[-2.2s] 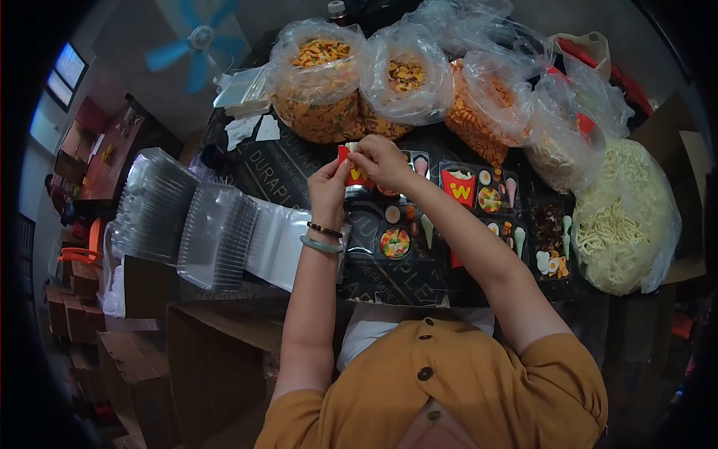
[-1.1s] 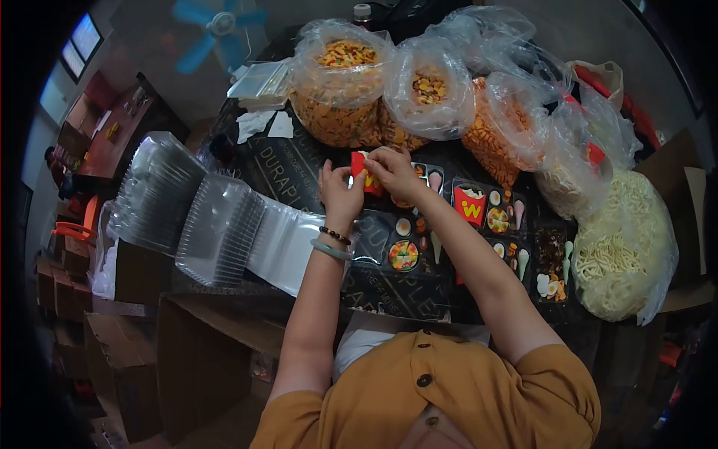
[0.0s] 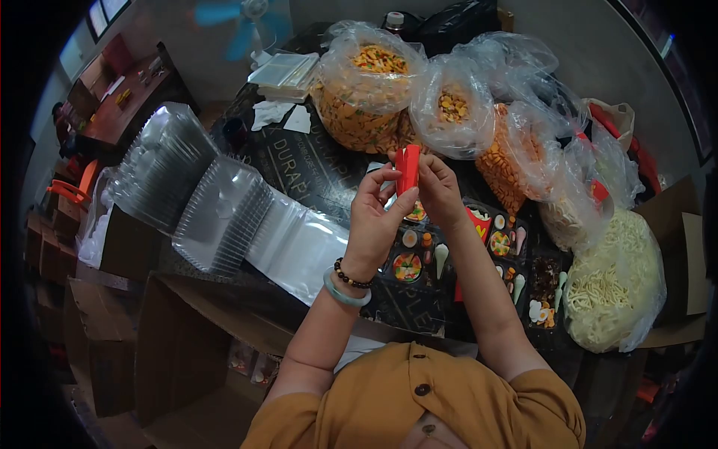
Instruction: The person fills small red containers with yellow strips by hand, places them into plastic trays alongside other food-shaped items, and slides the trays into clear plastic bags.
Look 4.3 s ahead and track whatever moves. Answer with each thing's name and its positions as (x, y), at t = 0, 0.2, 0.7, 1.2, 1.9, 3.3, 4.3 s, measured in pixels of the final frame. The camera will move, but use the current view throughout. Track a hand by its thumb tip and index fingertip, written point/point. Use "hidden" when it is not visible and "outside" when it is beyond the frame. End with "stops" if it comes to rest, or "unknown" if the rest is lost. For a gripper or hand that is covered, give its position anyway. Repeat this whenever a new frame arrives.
red fries carton with yellow W: (407, 171) (407, 177) (416, 185) (416, 189) (415, 202) (402, 182) (414, 198)
left hand: (413, 195)/(399, 171) (423, 203)/(402, 168) (406, 176)/(406, 157) (408, 180)/(399, 166) (398, 176)/(399, 175) (400, 187)/(407, 173) (404, 193)/(409, 186)
right hand: (422, 163)/(407, 162) (419, 165)/(407, 166) (425, 164)/(414, 166) (430, 168)/(418, 168) (425, 181)/(422, 185) (420, 180)/(416, 178) (441, 188)/(442, 181)

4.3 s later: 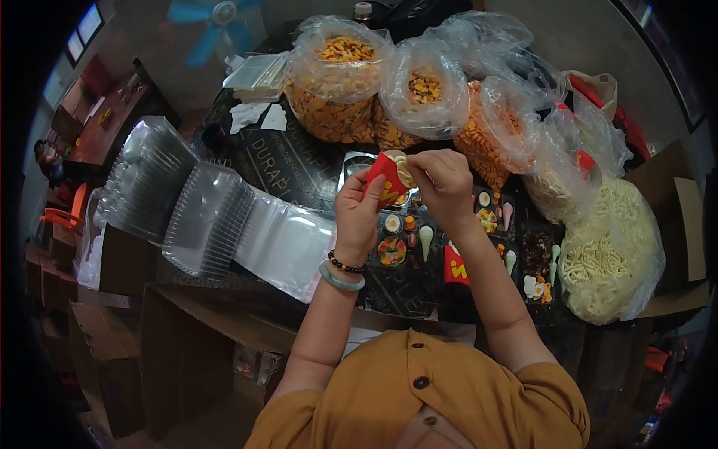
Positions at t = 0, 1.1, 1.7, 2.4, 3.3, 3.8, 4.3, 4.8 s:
red fries carton with yellow W: (387, 181) (360, 173) (362, 178) (363, 166) (371, 172) (377, 179) (376, 178) (379, 172)
left hand: (377, 177)/(382, 169) (358, 174)/(352, 165) (366, 181)/(350, 165) (344, 153)/(367, 151) (364, 162)/(356, 149) (362, 155)/(362, 151) (363, 154)/(368, 154) (372, 159)/(370, 148)
right hand: (413, 168)/(413, 160) (367, 171)/(366, 168) (366, 170)/(362, 167) (378, 158)/(372, 157) (380, 163)/(380, 161) (384, 150)/(386, 164) (386, 150)/(388, 165) (393, 147)/(393, 161)

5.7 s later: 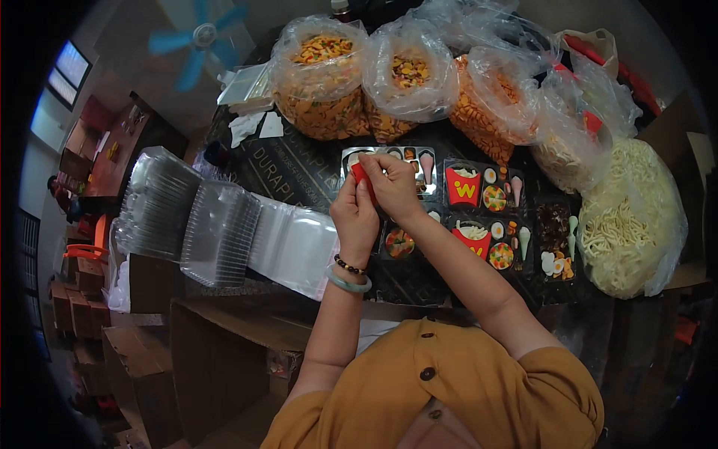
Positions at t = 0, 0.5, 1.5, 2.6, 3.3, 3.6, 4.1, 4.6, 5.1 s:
red fries carton with yellow W: hidden hidden hidden (591, 125) (591, 125) (593, 126) (625, 150) (546, 243) (568, 247)
left hand: (363, 181)/(360, 167) (355, 176)/(350, 164) (356, 175)/(353, 164) (362, 179)/(352, 157) (368, 175)/(352, 151) (406, 217)/(393, 187) (493, 243)/(497, 213) (557, 247)/(555, 225) (576, 240)/(575, 228)
right hand: (360, 157)/(359, 167) (357, 158)/(354, 162) (374, 165)/(377, 160) (368, 168)/(370, 164) (612, 171)/(615, 165) (606, 139)/(609, 142) (639, 169)/(641, 168) (607, 238)/(614, 234) (621, 228)/(623, 221)

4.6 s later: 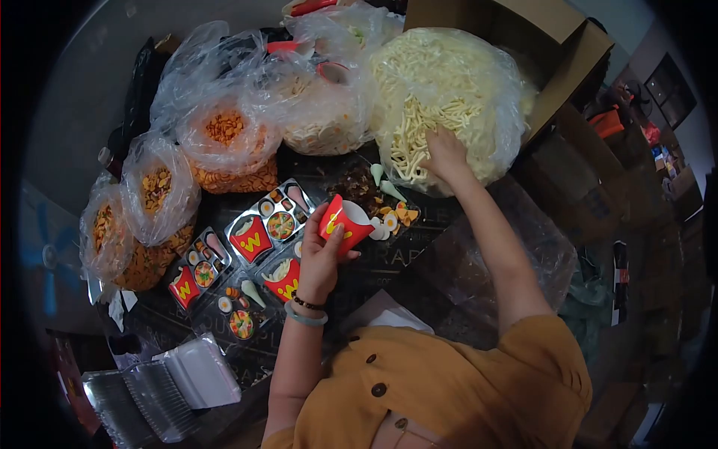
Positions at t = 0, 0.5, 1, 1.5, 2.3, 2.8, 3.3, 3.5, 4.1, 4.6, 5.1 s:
red fries carton with yellow W: (344, 224) (379, 201) (402, 169) (400, 167) (400, 168) (397, 169) (395, 168) (394, 173) (367, 200) (312, 259) (239, 364)
bunch of pale yellow strips: hidden (429, 120) (432, 135) (408, 150) (413, 159) (411, 156) (406, 151) (405, 155) (379, 183) (325, 251) (234, 350)
left hand: (343, 228)/(331, 207) (369, 196)/(365, 183) (392, 160)/(388, 154) (394, 155)/(392, 150) (398, 155)/(392, 151) (396, 157)/(389, 153) (389, 152)/(387, 147) (383, 157)/(383, 151) (358, 185)/(357, 175) (308, 252)/(300, 237) (233, 361)/(225, 353)
right hand: (422, 151)/(427, 141) (430, 129)/(429, 120) (427, 120)/(427, 118) (415, 167)/(415, 164) (424, 162)/(418, 150) (418, 150)/(417, 145) (414, 139)/(407, 132) (418, 147)/(410, 137) (400, 169)/(395, 165) (329, 230)/(324, 225) (247, 357)/(245, 357)

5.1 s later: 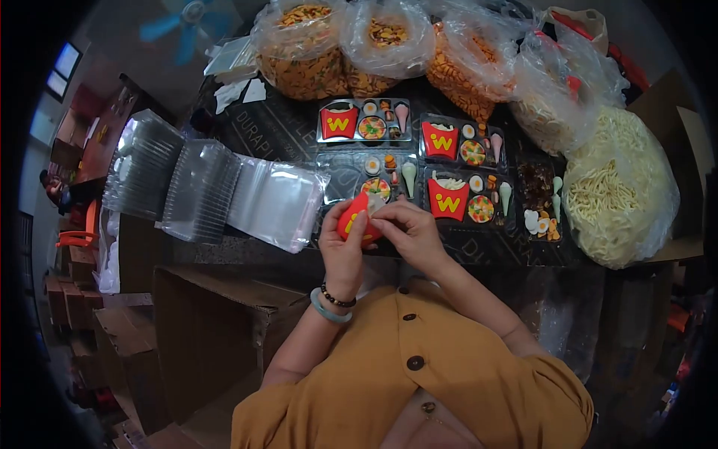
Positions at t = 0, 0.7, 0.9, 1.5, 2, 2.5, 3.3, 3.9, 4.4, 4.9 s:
red fries carton with yellow W: (359, 221) (338, 184) (341, 188) (338, 187) (336, 186) (336, 186) (331, 186) (330, 201) (337, 204) (339, 205)
bunch of pale yellow strips: (376, 205) (337, 165) (337, 165) (337, 167) (337, 169) (337, 169) (330, 166) (332, 191) (340, 194) (338, 193)
left hand: (362, 214)/(354, 201) (338, 191)/(322, 167) (345, 196)/(331, 172) unknown
right hand: (379, 222)/(376, 220) (346, 175)/(345, 175) (345, 178)/(341, 176) (377, 221)/(376, 191) (400, 193)/(397, 185) (401, 187)/(403, 182) (336, 187)/(338, 176) (339, 172)/(337, 155) (364, 188)/(359, 181) (361, 206)/(359, 201)

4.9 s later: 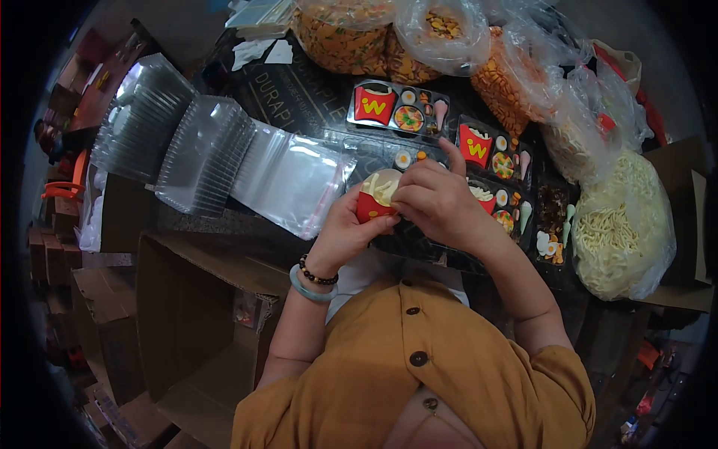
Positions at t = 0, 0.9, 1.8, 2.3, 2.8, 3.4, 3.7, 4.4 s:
red fries carton with yellow W: (378, 201) (365, 170) stops
bunch of pale yellow strips: (383, 189) (364, 148) (370, 154) stops
clear plastic tray lid: hidden (206, 152) (204, 149) (208, 145) (206, 144) (402, 177) (398, 169) (400, 175)
left hand: (394, 219)/(391, 189) (356, 190)/(334, 162) (203, 157)/(200, 159) (201, 163)/(199, 169) (198, 166)/(194, 161) (365, 155)/(375, 139) (373, 141)/(371, 125) (331, 206)/(312, 183)
right hand: (405, 207)/(404, 203) (375, 167)/(374, 162) (417, 218)/(418, 207) (426, 228)/(435, 197) (433, 226)/(441, 200) (482, 173)/(491, 156) (398, 216)/(393, 152) (378, 208)/(380, 151)

